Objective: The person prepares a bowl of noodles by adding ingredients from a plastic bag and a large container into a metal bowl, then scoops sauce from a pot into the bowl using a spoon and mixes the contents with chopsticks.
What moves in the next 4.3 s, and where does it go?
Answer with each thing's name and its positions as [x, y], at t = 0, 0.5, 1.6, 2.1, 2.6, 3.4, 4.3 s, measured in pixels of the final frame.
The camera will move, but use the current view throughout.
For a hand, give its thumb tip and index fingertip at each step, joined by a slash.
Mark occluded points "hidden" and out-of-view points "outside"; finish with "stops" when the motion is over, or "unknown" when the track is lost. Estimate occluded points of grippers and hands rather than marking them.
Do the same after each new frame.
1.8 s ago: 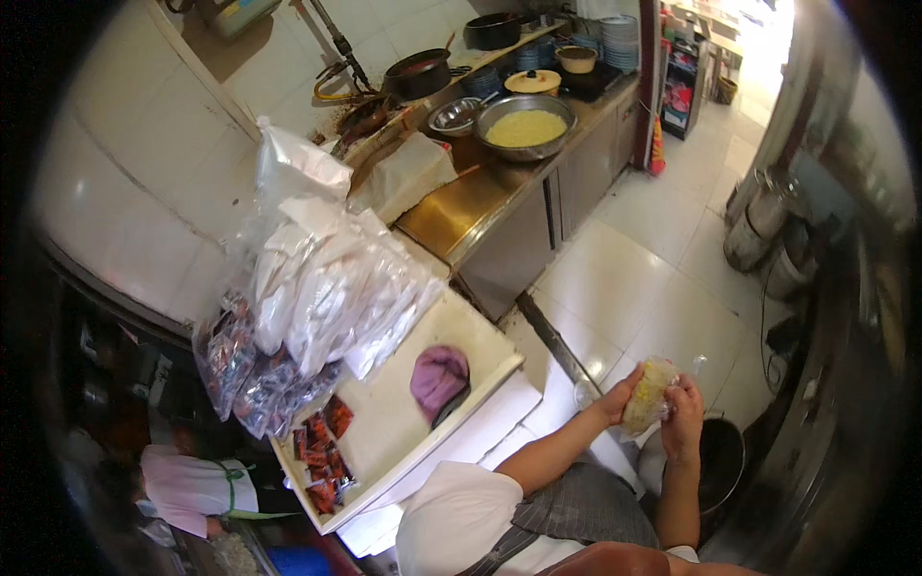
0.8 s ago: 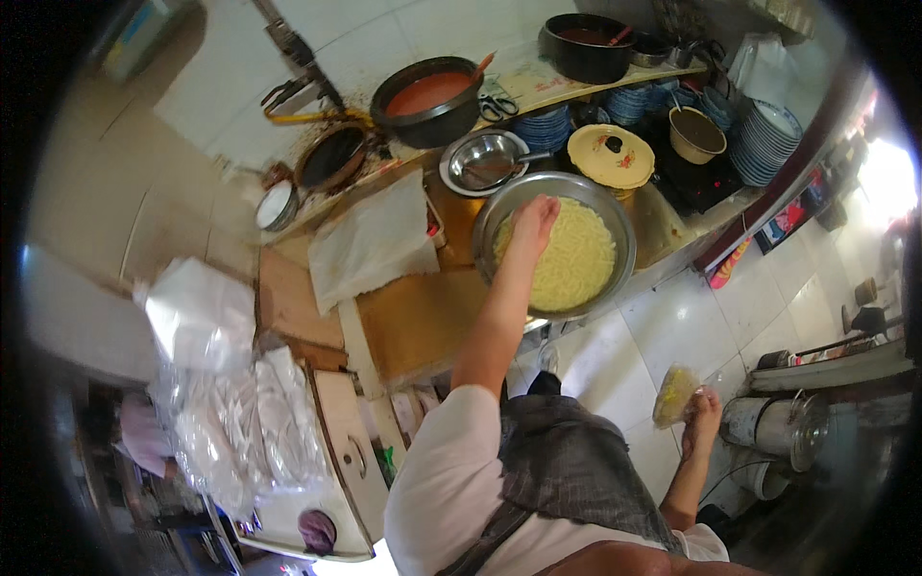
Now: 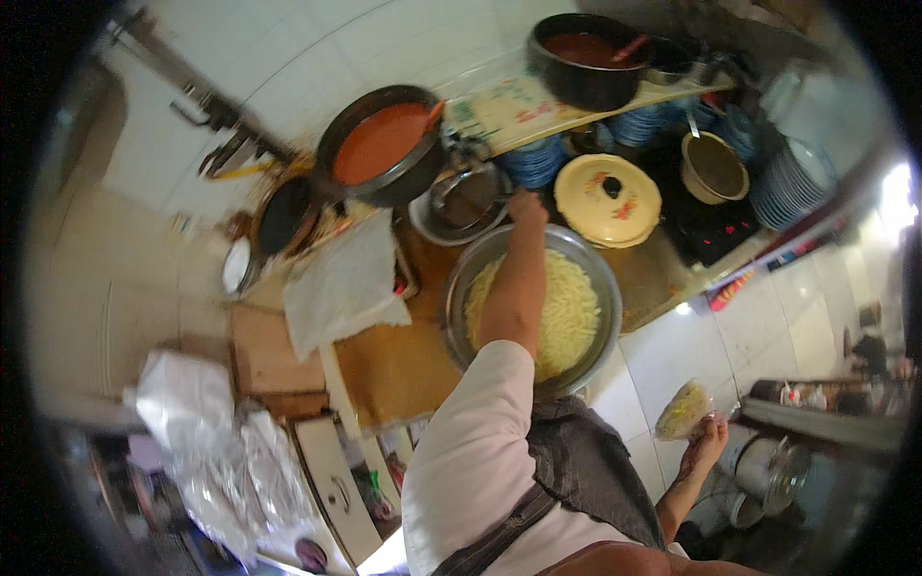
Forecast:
clear plastic food bag: [684, 410] [680, 369] [345, 411] [345, 387] [340, 392] [324, 384] [334, 389]
small steel bowl with handle: [468, 199] [444, 220] [357, 376] stops
pair of brown wooden chopsticks: hidden hidden hidden hidden [374, 374] hidden [446, 200]
left hand: [528, 208]/[523, 201] [481, 280]/[482, 291] [335, 428]/[347, 410] [316, 400]/[328, 385] [324, 380]/[324, 382] [292, 368]/[293, 373] [302, 381]/[301, 388]
right hand: [711, 413]/[710, 417] [704, 361]/[701, 356] [328, 415]/[320, 398] [346, 351]/[345, 334] [388, 391]/[396, 378] [429, 338]/[431, 332] [449, 231]/[459, 224]

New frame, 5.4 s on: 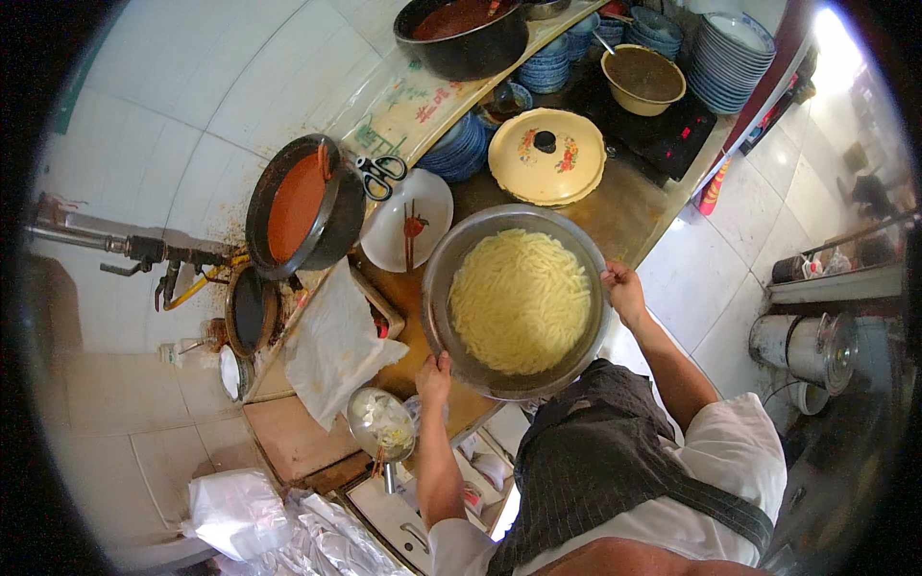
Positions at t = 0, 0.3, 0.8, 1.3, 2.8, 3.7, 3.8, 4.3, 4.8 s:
clear plastic food bag: [412, 413] [428, 415] [434, 415] [433, 415] [433, 415] [434, 414] [434, 413] [436, 415] [456, 403]
yellow enamel pot with floral lid: [546, 157] [546, 157] [543, 156] [543, 154] [544, 146] [552, 134] stops
left hand: [443, 352]/[438, 366] [439, 353]/[439, 361] [438, 353]/[439, 361] [439, 355]/[442, 363] [438, 356]/[438, 361] [438, 357]/[443, 365] [436, 356]/[443, 366] [436, 359]/[441, 365] [451, 353]/[457, 357]
right hand: [604, 273]/[598, 271] [589, 207]/[590, 213] [578, 190]/[589, 192] [580, 188]/[591, 191] [588, 165]/[598, 165] [599, 125]/[597, 129] [600, 121]/[598, 125] [609, 167]/[608, 174] [599, 251]/[599, 242]

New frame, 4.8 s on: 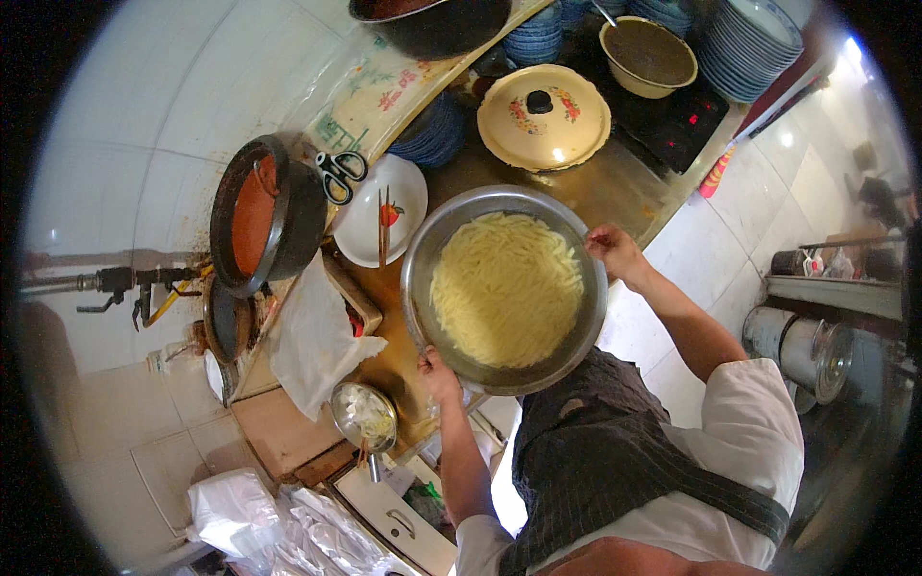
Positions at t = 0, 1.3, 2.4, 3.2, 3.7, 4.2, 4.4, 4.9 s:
clear plastic food bag: [435, 400] [411, 412] [328, 445] [311, 377] [333, 416] [360, 443] [369, 444] [405, 418]
blue and white patterned bowl: hidden [422, 147] [411, 392] stops
left hand: [430, 349]/[437, 352] [405, 438]/[400, 430] [310, 466]/[313, 470] [357, 411]/[355, 407] [303, 437]/[300, 424] [328, 447]/[327, 440] [339, 431]/[338, 433] [379, 434]/[369, 441]
right hand: [590, 250]/[590, 241] [428, 132]/[425, 117] [362, 437]/[361, 419] [311, 398]/[304, 400] [315, 403]/[310, 397] [388, 362]/[363, 341] [352, 427]/[337, 414] [382, 392]/[382, 388]

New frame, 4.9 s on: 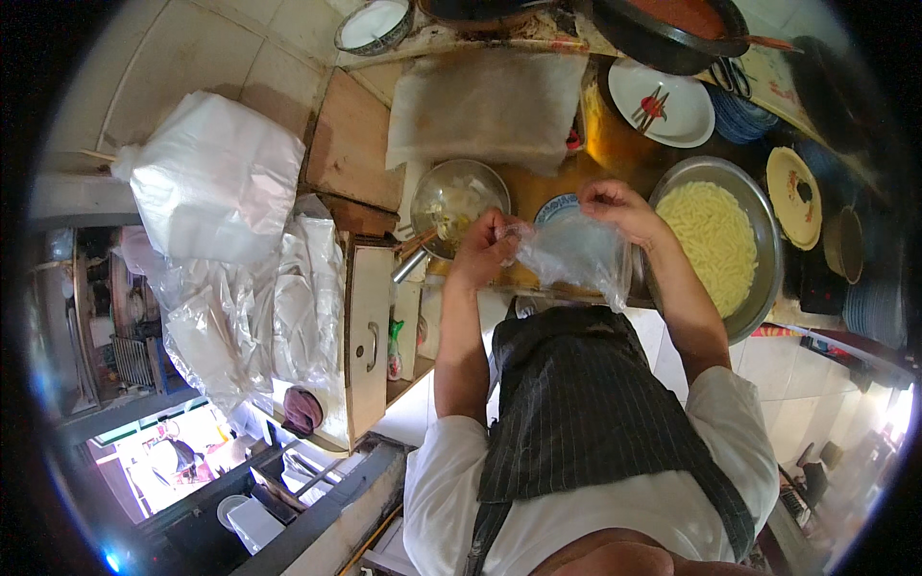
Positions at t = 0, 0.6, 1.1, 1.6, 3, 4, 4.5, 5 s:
clear plastic food bag: [576, 253] [575, 257] [586, 265] [564, 237] [557, 196] [595, 215] [575, 232] [575, 232]
pair of wooden chopsticks: [416, 243] [416, 243] [416, 243] [416, 243] [416, 243] [416, 243] [416, 243] [434, 259]
blue and white patterned bowl: [571, 232] [571, 232] [571, 232] [571, 232] [557, 196] [590, 222] [575, 232] [575, 232]
sauce ladle with orange handle: [755, 40] [755, 40] [755, 40] [755, 40] [755, 40] [755, 40] [755, 40] [696, 10]
left hand: [516, 242]/[499, 239] [555, 247]/[548, 232] [552, 236]/[543, 234] [510, 251]/[514, 248] [520, 221]/[532, 208] [563, 229]/[565, 229] [413, 268]/[400, 257] [452, 274]/[447, 259]
right hand: [585, 212]/[582, 209] [587, 221]/[592, 218] [612, 230]/[602, 223] [611, 192]/[601, 186] [607, 202]/[606, 190] [576, 266]/[572, 265] [758, 108]/[766, 107] outside

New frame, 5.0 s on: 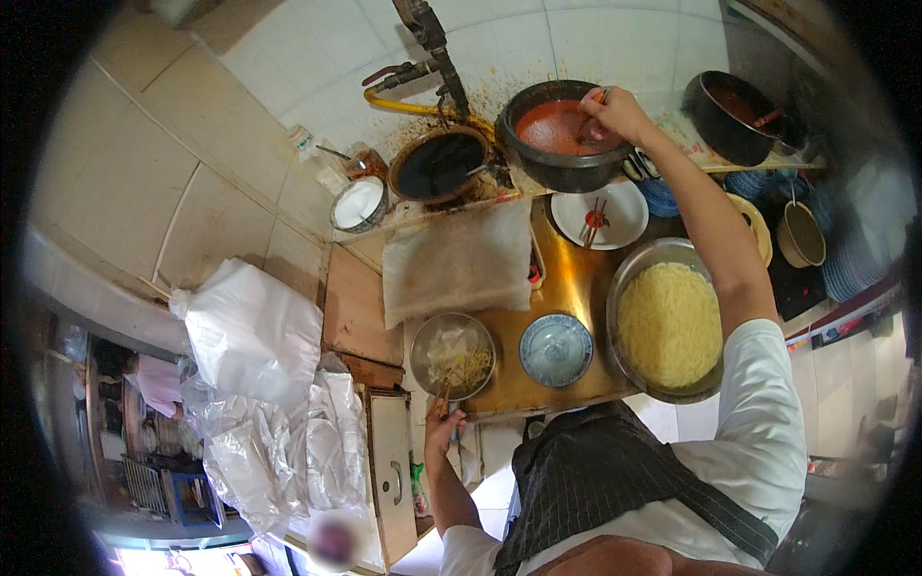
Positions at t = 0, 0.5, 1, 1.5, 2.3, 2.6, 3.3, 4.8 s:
pair of wooden chopsticks: [441, 402] [448, 402] [455, 393] [458, 388] stops
sauce ladle with orange handle: [591, 127] [600, 122] [576, 112] [585, 114] [572, 120] [574, 118] [575, 124] [577, 125]
left hand: [459, 411]/[452, 400] [467, 407]/[469, 402] [477, 404]/[474, 400] [481, 399]/[483, 398] stops
right hand: [587, 103]/[590, 111] [605, 119]/[605, 120] [570, 93]/[580, 104] [579, 76]/[573, 87] [569, 106]/[580, 120] [565, 82]/[566, 96] [580, 87]/[583, 95] [572, 89]/[569, 97]

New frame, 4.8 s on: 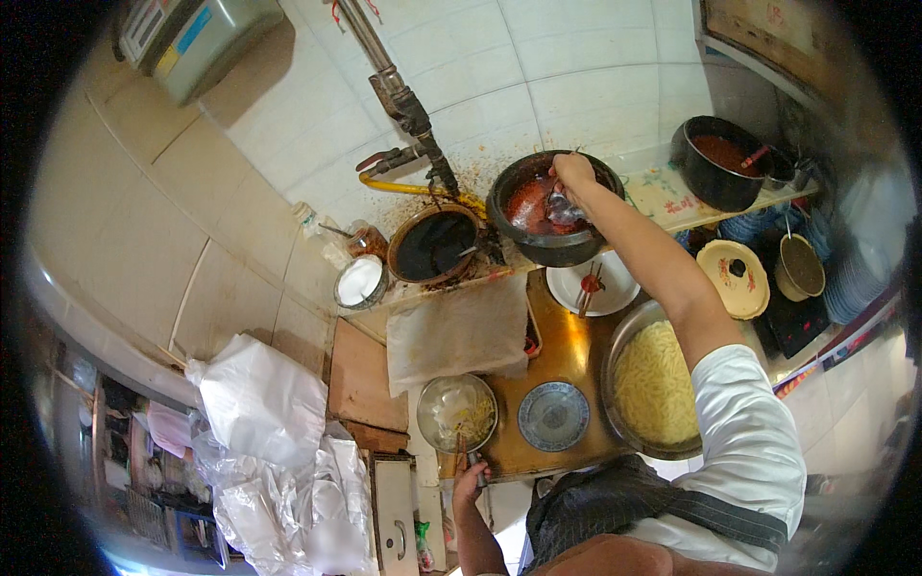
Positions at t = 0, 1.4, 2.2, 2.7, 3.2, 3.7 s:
right hand: [554, 161]/[552, 170] [570, 179]/[563, 178] [537, 160]/[546, 176] [544, 153]/[546, 169] [558, 157]/[558, 171] [562, 150]/[558, 158]

